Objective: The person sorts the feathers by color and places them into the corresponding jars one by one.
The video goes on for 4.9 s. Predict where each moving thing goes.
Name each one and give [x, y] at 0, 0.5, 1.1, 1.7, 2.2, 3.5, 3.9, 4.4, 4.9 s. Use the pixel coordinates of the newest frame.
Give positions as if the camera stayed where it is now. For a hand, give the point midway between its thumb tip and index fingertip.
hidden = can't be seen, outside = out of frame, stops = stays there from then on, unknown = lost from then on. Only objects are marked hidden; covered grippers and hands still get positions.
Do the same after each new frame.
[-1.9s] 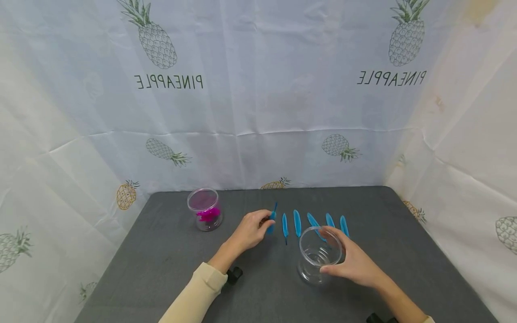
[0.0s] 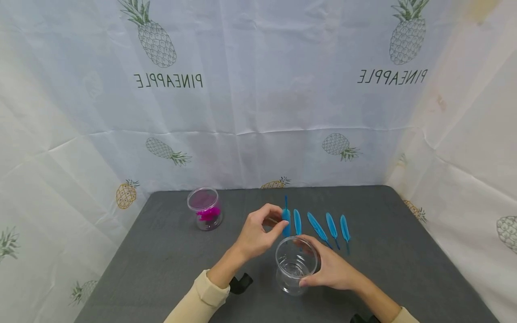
blue feather: [286, 218] [291, 234] [294, 266] stops
left hand: [286, 223] [290, 236] [291, 244] [287, 236] [287, 231] [288, 229] [290, 236] [290, 236] [291, 229]

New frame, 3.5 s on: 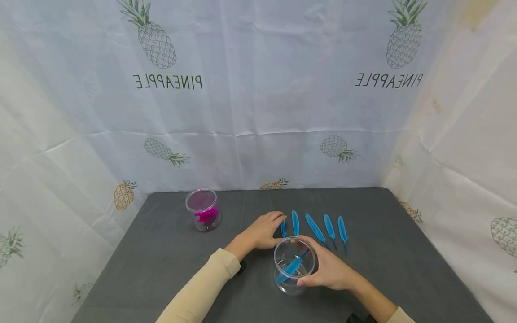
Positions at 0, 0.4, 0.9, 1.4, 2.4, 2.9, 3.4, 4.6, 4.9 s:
blue feather: [284, 228] [284, 228] [284, 227] [284, 226] [283, 223] [279, 221] [282, 220] [291, 248] [292, 254]
left hand: [286, 230] [288, 237] [288, 237] [289, 230] [288, 219] [284, 213] [283, 212] [296, 242] [299, 249]

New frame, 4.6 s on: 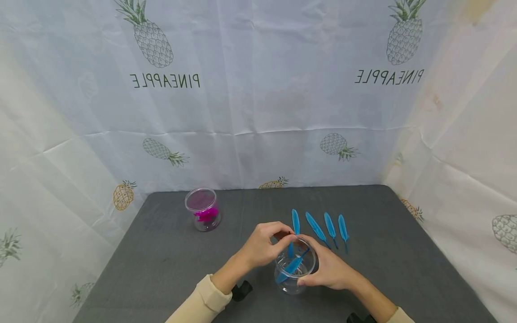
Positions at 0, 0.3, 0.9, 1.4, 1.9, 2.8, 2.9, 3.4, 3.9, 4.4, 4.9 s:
blue feather: [291, 249] [292, 254] [294, 265] stops
left hand: [296, 242] [299, 249] [304, 258] [297, 250] [291, 248] [288, 258] stops
right hand: [298, 259] [299, 259] [299, 259] [299, 259] [296, 258] [294, 257] [294, 257] [298, 254] [313, 252] [331, 245] [343, 241]

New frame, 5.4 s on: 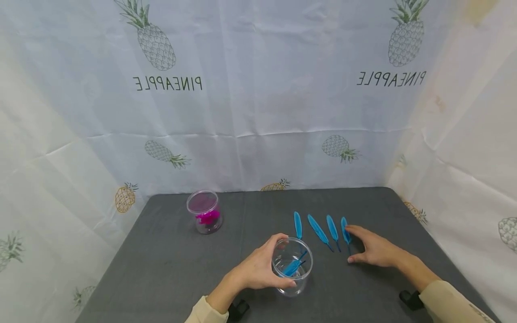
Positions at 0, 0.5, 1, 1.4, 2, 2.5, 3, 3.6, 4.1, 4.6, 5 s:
blue feather: [346, 231] [346, 231] [344, 230] [344, 229] [348, 232] [344, 232] [338, 228] [329, 226] [317, 234] [301, 245] [296, 255]
right hand: [348, 246] [347, 249] [345, 247] [343, 241] [351, 227] [351, 219] [348, 215] [345, 210] [333, 215] [313, 228] [304, 237]

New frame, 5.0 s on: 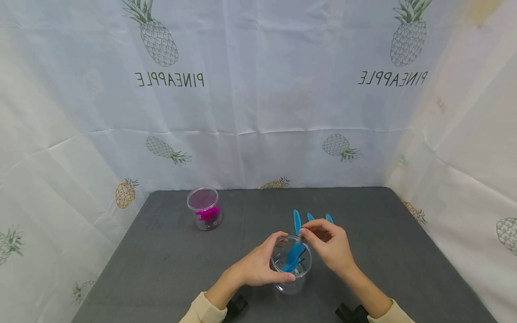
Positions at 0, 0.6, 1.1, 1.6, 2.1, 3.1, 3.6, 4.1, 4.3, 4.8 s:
blue feather: [296, 252] [291, 259] [288, 261] [292, 265] stops
right hand: [304, 234] [296, 242] [291, 247] [300, 241] [311, 236] [330, 233] [335, 233] [336, 239] stops

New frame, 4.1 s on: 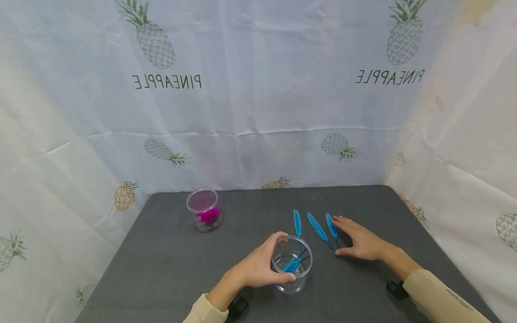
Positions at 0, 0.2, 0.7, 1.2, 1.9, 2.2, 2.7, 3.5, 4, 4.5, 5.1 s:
blue feather: [332, 227] [332, 227] [331, 228] [332, 227] [330, 230] [329, 231] [329, 231] [321, 228] [310, 232] [300, 245] [291, 257]
right hand: [336, 238] [335, 240] [335, 242] [330, 241] [330, 234] [333, 227] [336, 220] [336, 213] [328, 215] [313, 229] [299, 242]

